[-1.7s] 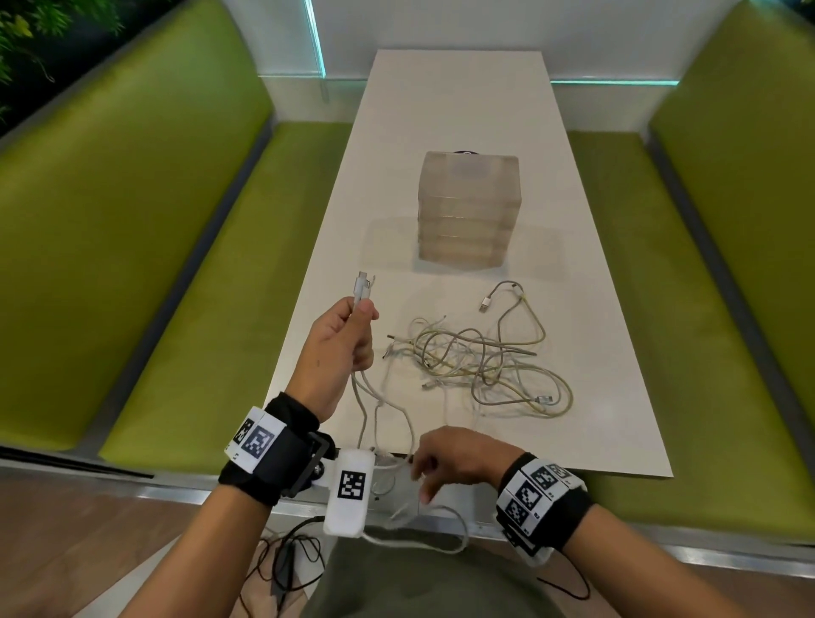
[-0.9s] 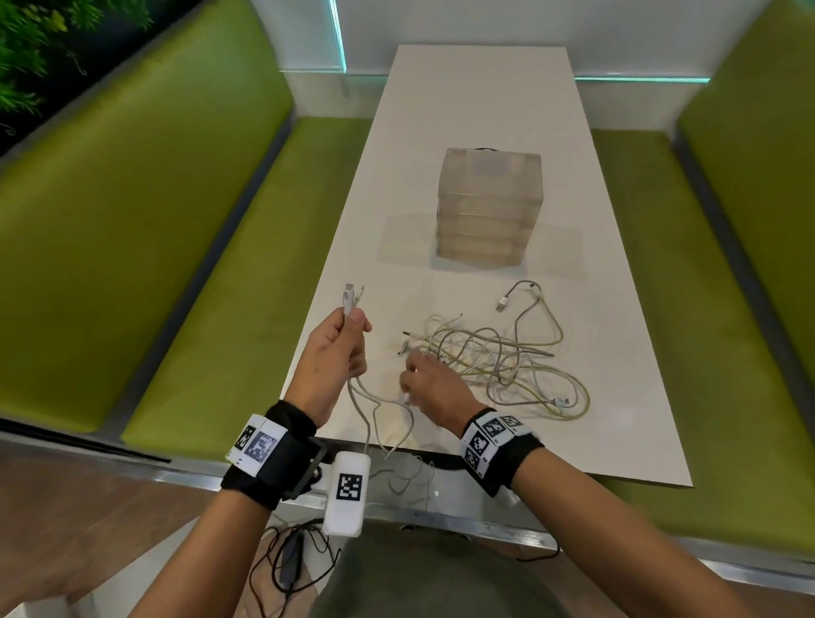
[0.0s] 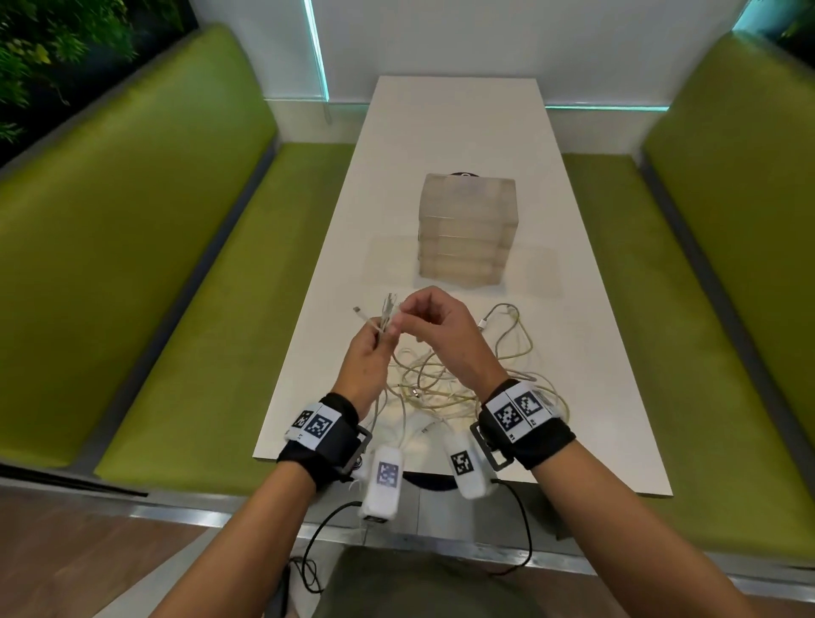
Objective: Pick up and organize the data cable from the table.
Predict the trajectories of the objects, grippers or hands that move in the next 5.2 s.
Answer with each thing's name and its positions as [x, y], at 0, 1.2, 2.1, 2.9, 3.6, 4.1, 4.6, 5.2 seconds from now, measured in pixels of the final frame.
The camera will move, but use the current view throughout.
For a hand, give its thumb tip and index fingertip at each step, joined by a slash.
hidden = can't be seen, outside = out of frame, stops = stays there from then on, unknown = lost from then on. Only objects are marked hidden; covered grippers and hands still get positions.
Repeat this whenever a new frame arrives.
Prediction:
bundle of white data cables: [379, 363] [396, 362] [390, 352] [319, 350] [395, 349] [360, 343] [367, 337] [383, 348]
long white data cable: [401, 344] [424, 343] [426, 339] [397, 320] [426, 327] [404, 325] [418, 315] [422, 334]
gray data cable: [507, 342] [465, 382] [460, 378] [473, 327] [463, 343] [456, 335] [468, 322] [492, 337]
yellowish data cable: [490, 386] [490, 386] [452, 395] [437, 369] [433, 379] [437, 375] [452, 358] [463, 358]
left hand: [397, 322]/[404, 325] [426, 339]/[421, 346] [419, 330]/[409, 344] [324, 301]/[322, 319] [415, 328]/[404, 341] [376, 315]/[369, 334] [383, 301]/[380, 323] [410, 324]/[392, 344]
right hand: [397, 317]/[403, 311] [423, 327]/[422, 352] [425, 336]/[417, 342] [457, 340]/[461, 344] [424, 337]/[429, 340] [430, 349]/[432, 335] [449, 349]/[454, 341] [433, 329]/[419, 322]

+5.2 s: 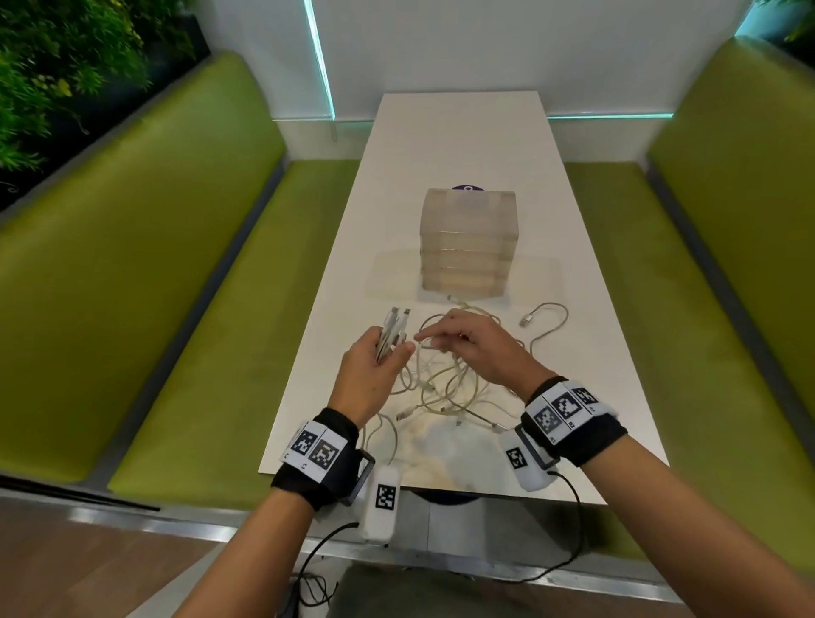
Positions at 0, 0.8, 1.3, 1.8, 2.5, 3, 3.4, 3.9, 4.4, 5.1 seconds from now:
bundle of white data cables: [382, 363] [369, 392] [369, 389] [366, 384] [372, 384] [405, 373] [384, 368] [326, 349] [378, 363] [350, 358]
long white data cable: [418, 350] [420, 408] [423, 467] [425, 456] [414, 455] hidden hidden hidden hidden hidden
gray data cable: [490, 350] [491, 347] [491, 347] [491, 347] [487, 371] [446, 339] [423, 357] [422, 341] [413, 348] [413, 354]
yellowish data cable: [452, 376] [437, 388] stops
left hand: [409, 339]/[391, 359] [402, 376]/[396, 376] [382, 362]/[392, 363] [375, 354]/[387, 356] [381, 348]/[389, 359] [414, 341]/[433, 336] [387, 333]/[398, 340] [318, 298]/[325, 309] [393, 327]/[410, 326] [353, 311]/[365, 335]
right hand: [432, 344]/[419, 336] [425, 418]/[428, 419] [429, 512]/[432, 500] [431, 484]/[421, 462] [490, 401]/[485, 400] [423, 339]/[429, 324] [417, 358]/[412, 347] [444, 344]/[446, 361] [393, 351]/[398, 371] [433, 323]/[428, 344]

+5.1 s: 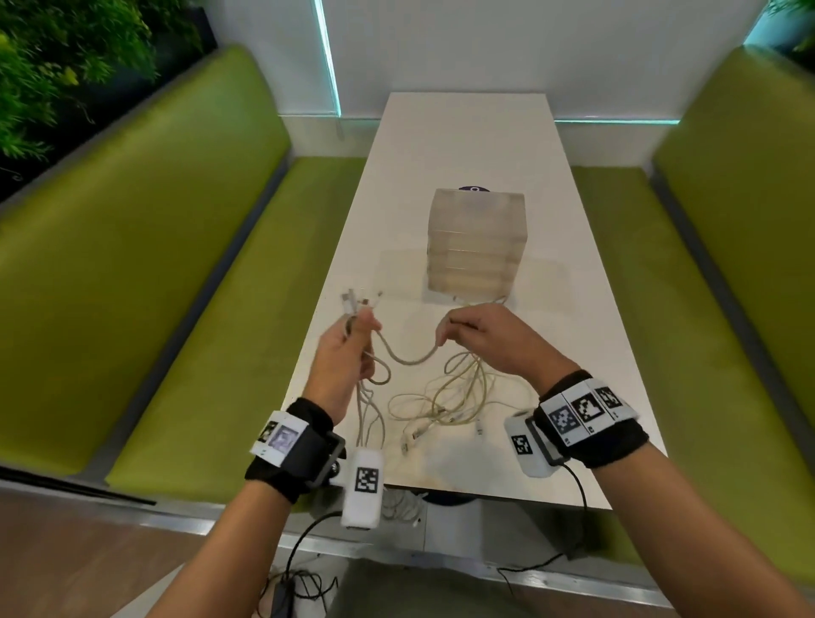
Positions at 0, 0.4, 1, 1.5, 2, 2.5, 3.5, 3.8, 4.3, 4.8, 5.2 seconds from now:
bundle of white data cables: [359, 357] [402, 356] [297, 348] [395, 371] [352, 359] [360, 365] [383, 383] [380, 381] [378, 377] [368, 377] [418, 365]
gray data cable: [427, 354] [420, 371] [395, 312] [427, 390] [408, 371] [414, 403] [415, 470] [452, 461] [429, 446] [419, 443] [452, 437]
yellowish data cable: [458, 385] [458, 385] [458, 385] [458, 385] [458, 385] [458, 385] [458, 385] [458, 385] [458, 385] [463, 369] [457, 386]
left hand: [363, 309]/[374, 334] [438, 335]/[423, 342] [299, 298]/[300, 316] [426, 349]/[414, 365] [365, 326]/[362, 340] [386, 338]/[375, 348] [431, 367]/[413, 354] [395, 333]/[403, 352] [392, 334]/[396, 350] [374, 338]/[385, 353] [429, 332]/[444, 333]
right hand: [443, 324]/[437, 344] [430, 331]/[438, 344] [495, 302]/[493, 306] [428, 344]/[424, 325] [454, 400]/[452, 407] [450, 463]/[444, 466] [428, 464]/[419, 463] [474, 447]/[463, 400] [451, 424]/[427, 429] [438, 381]/[434, 384] [436, 330]/[453, 317]

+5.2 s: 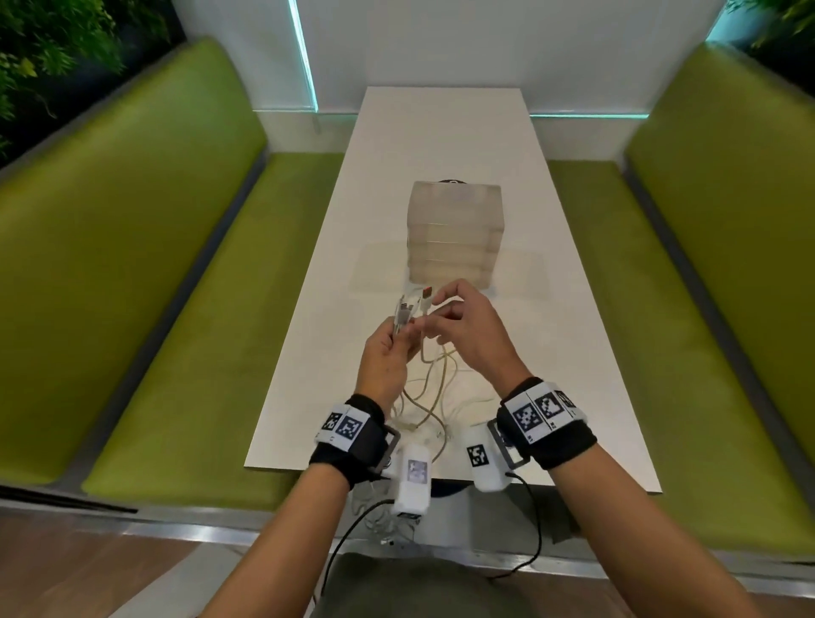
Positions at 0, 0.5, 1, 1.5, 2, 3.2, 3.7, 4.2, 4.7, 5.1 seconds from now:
bundle of white data cables: [400, 354] [396, 356] [381, 346] [338, 344] [388, 346] [349, 349] [362, 353] [393, 360] [318, 357] [348, 360]
gray data cable: [433, 420] [436, 413] [440, 409] [397, 402] hidden [402, 402] [391, 414] [405, 423] [379, 408] [392, 419]
yellowish data cable: [433, 363] [416, 360] [418, 352] [410, 331] [421, 361] [403, 326] [412, 365] [417, 366] [365, 318] [380, 331]
left hand: [410, 321]/[425, 322] [397, 321]/[417, 317] [374, 305]/[391, 314] [324, 291]/[341, 300] [411, 304]/[407, 321] [365, 309]/[358, 322] [383, 321]/[377, 332] [412, 343]/[402, 352] [325, 320]/[319, 327] [365, 331]/[357, 337]
right hand: [417, 319]/[433, 306] [406, 334]/[405, 329] [410, 368]/[407, 363] [457, 312]/[451, 322] [409, 338]/[412, 344] [428, 338]/[422, 340] [439, 328]/[427, 342] [420, 322]/[410, 321] [448, 327]/[451, 332] [427, 320]/[415, 302]

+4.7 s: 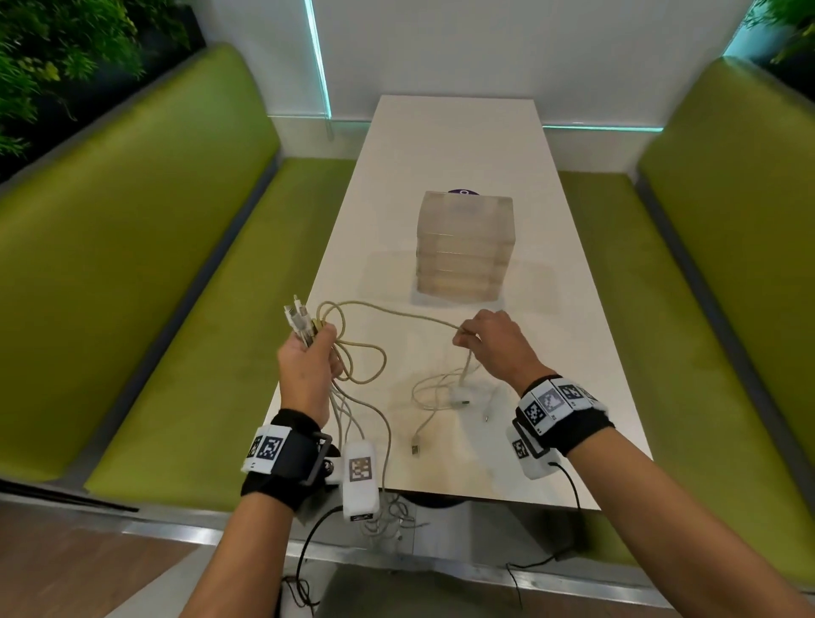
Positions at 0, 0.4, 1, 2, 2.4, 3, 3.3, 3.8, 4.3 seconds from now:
bundle of white data cables: [323, 367] [353, 371] [390, 390] [335, 388] [343, 389] [349, 390] [351, 387] [357, 388] [396, 382]
gray data cable: [383, 420] [397, 433] [414, 459] hidden hidden hidden hidden hidden hidden
yellowish data cable: [372, 329] [387, 344] [431, 386] [412, 456] [420, 485] [417, 494] [400, 471] [396, 449] [416, 435]
thin white data cable: [433, 395] [433, 395] [433, 395] [433, 395] [433, 395] [433, 395] [433, 395] [434, 399] [435, 350]
short white data cable: hidden hidden hidden [505, 372] [505, 372] [505, 372] [505, 372] [505, 372] [441, 370]
left hand: [332, 330]/[326, 337] [372, 342]/[363, 348] [424, 372]/[414, 361] [340, 336]/[351, 329] [348, 334]/[360, 326] [358, 332]/[368, 327] [357, 329]/[368, 323] [364, 330]/[375, 344] [401, 336]/[411, 335]
right hand: [456, 340]/[458, 344] [435, 333]/[424, 314] [415, 372]/[419, 375] [433, 490]/[422, 445] [455, 511]/[430, 448] [444, 475]/[416, 465] [428, 521]/[426, 517] [432, 433]/[414, 426] [424, 344]/[426, 343]

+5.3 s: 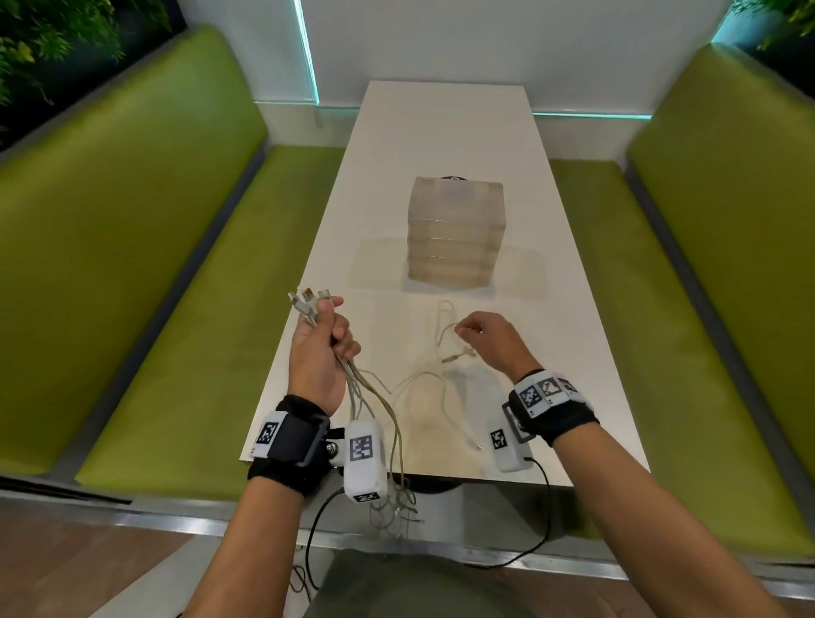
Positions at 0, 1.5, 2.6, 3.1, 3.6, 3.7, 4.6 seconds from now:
bundle of white data cables: [340, 361] [355, 365] [357, 365] [364, 365] [393, 360] [385, 364] [372, 363]
thin white data cable: [420, 376] [418, 491] [392, 426] hidden hidden hidden hidden
short white data cable: [448, 331] [482, 340] [482, 340] [486, 347] [420, 350] [400, 361] [403, 422]
left hand: [325, 300]/[340, 304] [354, 296]/[360, 307] [359, 300]/[365, 311] [370, 313]/[382, 320] [409, 314]/[423, 334] [390, 310]/[404, 329] [373, 298]/[384, 320]
right hand: [458, 331]/[455, 333] [402, 488]/[381, 463] [435, 450]/[412, 425] [484, 381]/[477, 378] [407, 347]/[417, 344] [395, 360]/[408, 358] [426, 441]/[423, 425]

